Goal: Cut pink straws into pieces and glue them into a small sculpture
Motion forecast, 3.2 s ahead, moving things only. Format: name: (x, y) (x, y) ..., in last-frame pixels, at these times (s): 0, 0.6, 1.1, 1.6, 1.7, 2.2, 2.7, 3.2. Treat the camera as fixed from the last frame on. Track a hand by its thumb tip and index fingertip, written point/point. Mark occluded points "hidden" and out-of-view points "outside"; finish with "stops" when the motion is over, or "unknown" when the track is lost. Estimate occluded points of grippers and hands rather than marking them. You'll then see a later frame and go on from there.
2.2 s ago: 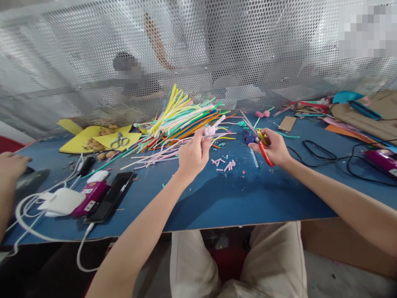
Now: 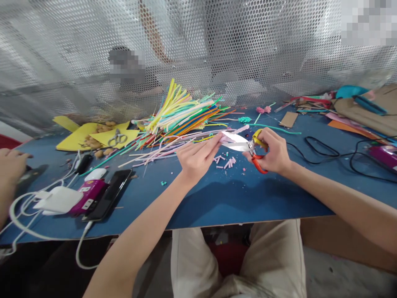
scissors with red and yellow handles: (250, 147) (250, 147) (250, 147) (252, 147) (252, 146) (252, 147) (254, 140) (280, 117)
right hand: (245, 155)/(261, 148) (248, 155)/(262, 149) (254, 153)/(263, 150) (254, 150)/(262, 150) (255, 151)/(262, 150) (256, 153)/(264, 151) (251, 146)/(266, 149) (276, 126)/(287, 128)

